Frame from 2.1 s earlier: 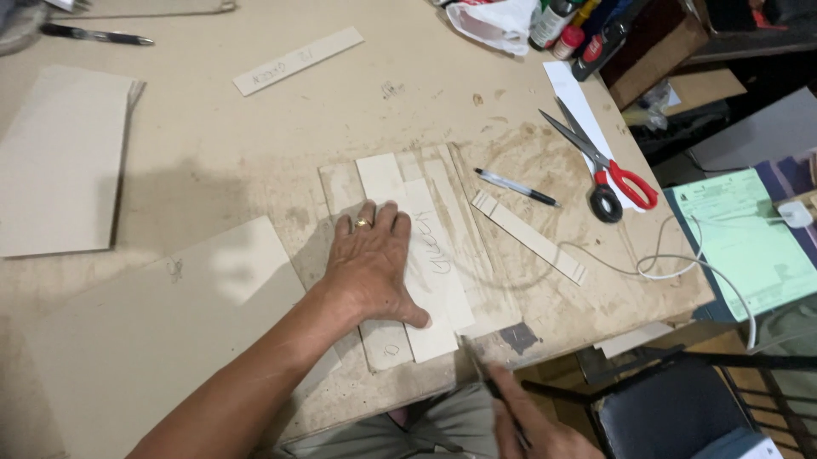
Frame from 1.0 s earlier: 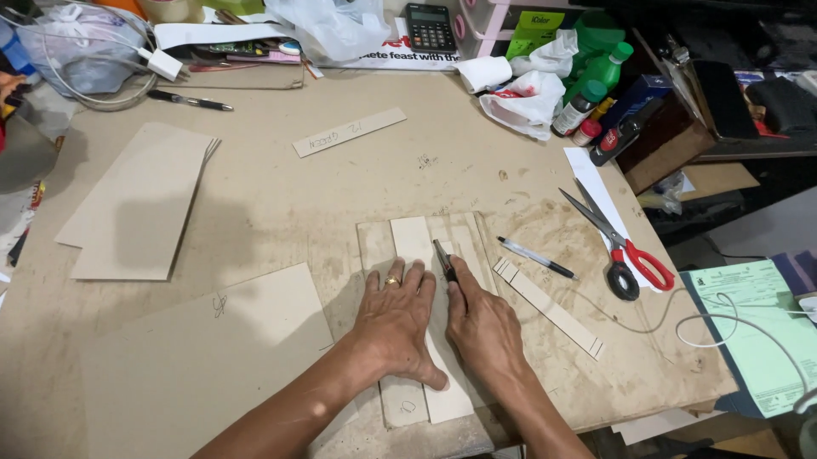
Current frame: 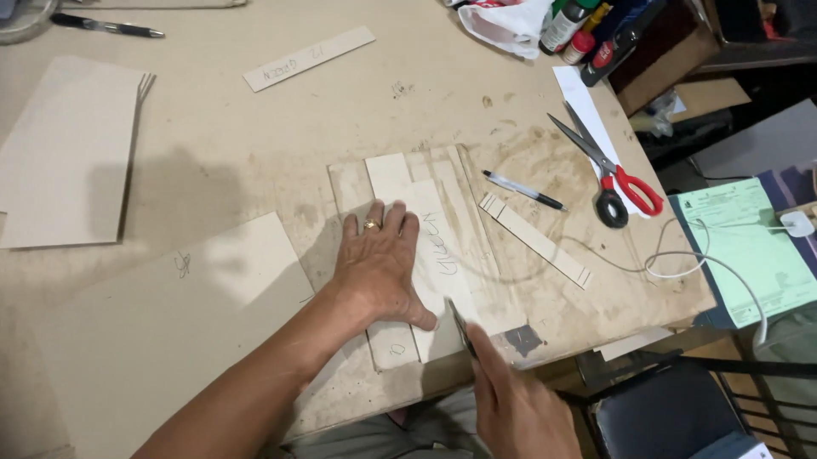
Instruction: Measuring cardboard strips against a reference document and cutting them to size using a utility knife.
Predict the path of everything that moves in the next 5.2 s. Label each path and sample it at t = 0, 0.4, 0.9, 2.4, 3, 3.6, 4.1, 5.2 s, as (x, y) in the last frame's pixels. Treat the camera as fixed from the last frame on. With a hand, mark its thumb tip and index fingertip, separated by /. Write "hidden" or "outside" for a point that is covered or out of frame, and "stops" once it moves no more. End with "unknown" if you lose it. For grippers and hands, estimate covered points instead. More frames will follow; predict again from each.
utility knife: (465, 335) (501, 373) (434, 209) (508, 315) (424, 204) (512, 274) (523, 281) (483, 285)
gray marker pen with black grip: (523, 190) (523, 190) (523, 190) (523, 190) (523, 190) (523, 190) (523, 190) (540, 254)
narrow cardboard strip labeled GREEN: (446, 252) (446, 252) (446, 252) (446, 252) (446, 252) (446, 252) (448, 246) (406, 321)
left hand: (434, 334)/(413, 217) (433, 331)/(414, 216) (435, 333)/(414, 218) (433, 335)/(416, 220) (434, 332)/(415, 222) (435, 333)/(414, 226) (440, 320)/(417, 222) (386, 396)/(384, 364)
right hand: (474, 377)/(473, 325) (511, 403)/(506, 352) (445, 236)/(441, 199) (512, 338)/(510, 292) (436, 225)/(431, 191) (501, 297)/(500, 247) (471, 304)/(514, 255) (513, 266)/(513, 263)

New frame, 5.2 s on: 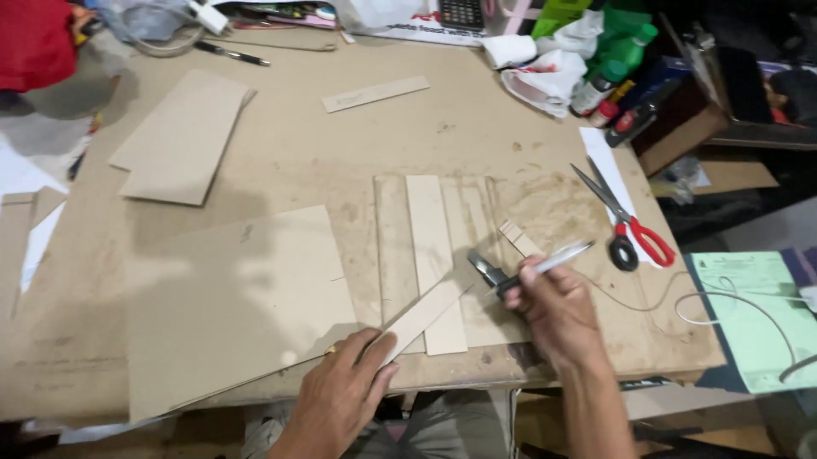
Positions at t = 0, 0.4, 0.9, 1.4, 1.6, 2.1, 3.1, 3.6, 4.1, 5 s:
utility knife: (492, 272) (512, 286) stops
gray marker pen with black grip: (546, 264) (503, 306) (490, 314) (501, 310) (534, 307) (495, 309) (500, 305) (508, 300) (510, 298) (522, 291)
narrow cardboard strip labeled GREEN: (419, 316) (423, 339) stops
left hand: (391, 367)/(394, 338) (408, 373)/(406, 355) (414, 368)/(413, 352) (413, 370)/(413, 353) (403, 382)/(400, 363) stops
right hand: (521, 272)/(522, 269) (486, 310)/(470, 302) (460, 320)/(452, 320) (474, 317)/(466, 321) (501, 302)/(488, 291) (458, 316)/(453, 319) (464, 313)/(458, 320) (470, 307)/(464, 310) (470, 306)/(463, 312) (480, 297)/(473, 303)

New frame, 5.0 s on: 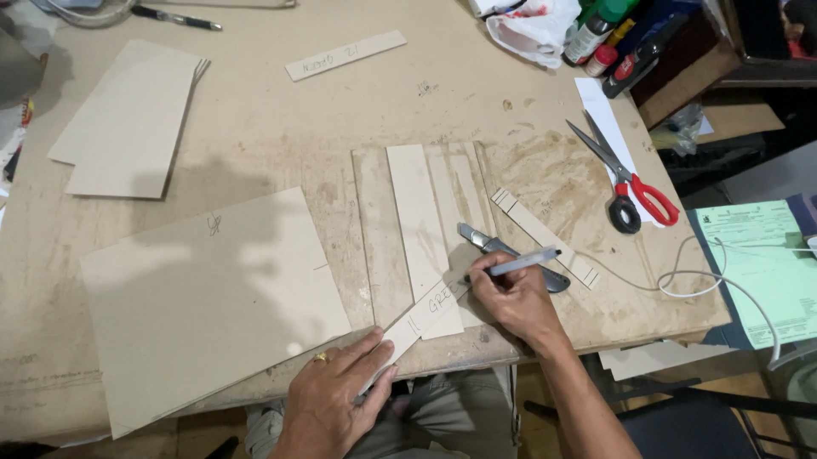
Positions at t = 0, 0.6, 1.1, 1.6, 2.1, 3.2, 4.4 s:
utility knife: (508, 255) (508, 255) (508, 255) (508, 255) (508, 255) (489, 242) (523, 248)
gray marker pen with black grip: (517, 264) (513, 261) (576, 281) (569, 268) (569, 228) (571, 197) (571, 197)
narrow cardboard strip labeled GREEN: (416, 321) (415, 318) (387, 201) (348, 66) stops
large cardboard sheet with scribbled mark: (211, 301) (211, 301) (211, 301) (211, 301) (211, 301) (225, 293) (253, 275)
left hand: (393, 369)/(390, 347) (395, 366)/(390, 346) (336, 244)/(337, 208) (465, 311)/(487, 296) (589, 365)/(572, 337) (235, 369)/(230, 344) (405, 341)/(400, 312)
right hand: (473, 273)/(466, 280) (476, 271)/(472, 278) (531, 278)/(523, 283) (545, 265)/(524, 301) (559, 240)/(556, 236) (500, 268)/(502, 238) (774, 377)/(769, 372)

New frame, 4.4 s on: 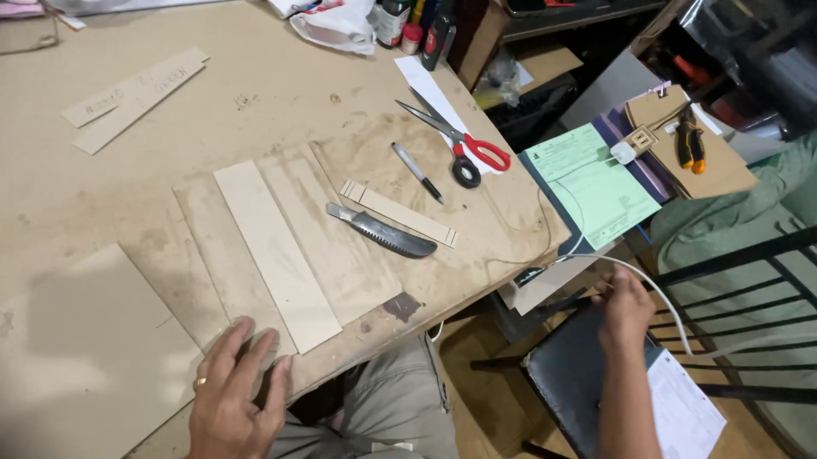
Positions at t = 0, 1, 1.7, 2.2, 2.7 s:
white charger with cable: (623, 152) (623, 152) (628, 141) (688, 109) (680, 109)
dark blue folder: (562, 229) (594, 245) (601, 339) stops
left hand: (284, 361)/(269, 333) (291, 353)/(284, 345) (289, 369)/(281, 350) unknown
right hand: (617, 269)/(614, 266) (618, 230)/(618, 236) (634, 153)/(646, 138) (692, 130)/(708, 118) (629, 242)/(618, 256)

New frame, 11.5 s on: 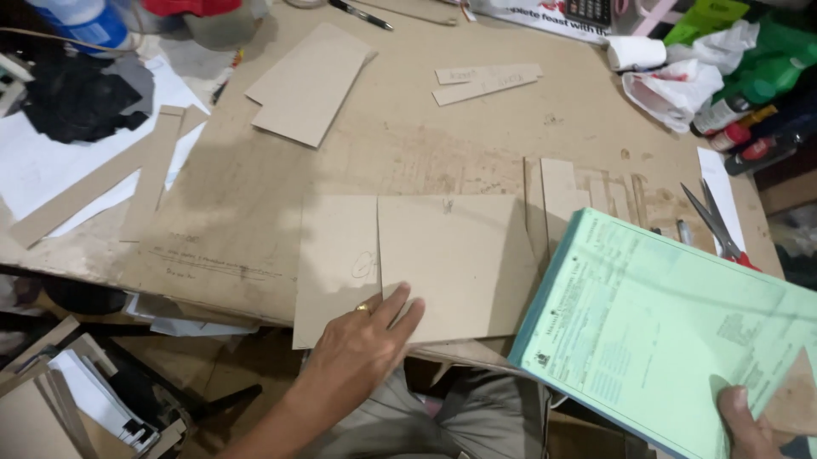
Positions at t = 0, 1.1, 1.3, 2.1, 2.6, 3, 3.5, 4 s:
stack of green printed forms: hidden (436, 263) (419, 257) (417, 256) (438, 260) (511, 269) stops
large cardboard sheet with scribbled mark: (453, 268) (339, 266) (328, 256) hidden hidden hidden hidden hidden
large cardboard sheet with circled letter: (340, 268) (314, 262) (310, 251) (307, 259) (336, 262) (408, 267) (411, 263) (409, 257)
left hand: (380, 329)/(417, 300) (321, 325)/(313, 282) (314, 293)/(315, 264) (311, 294)/(287, 254) (321, 272)/(308, 242) (392, 277)/(390, 245) (407, 287)/(409, 256) (406, 285)/(407, 256)

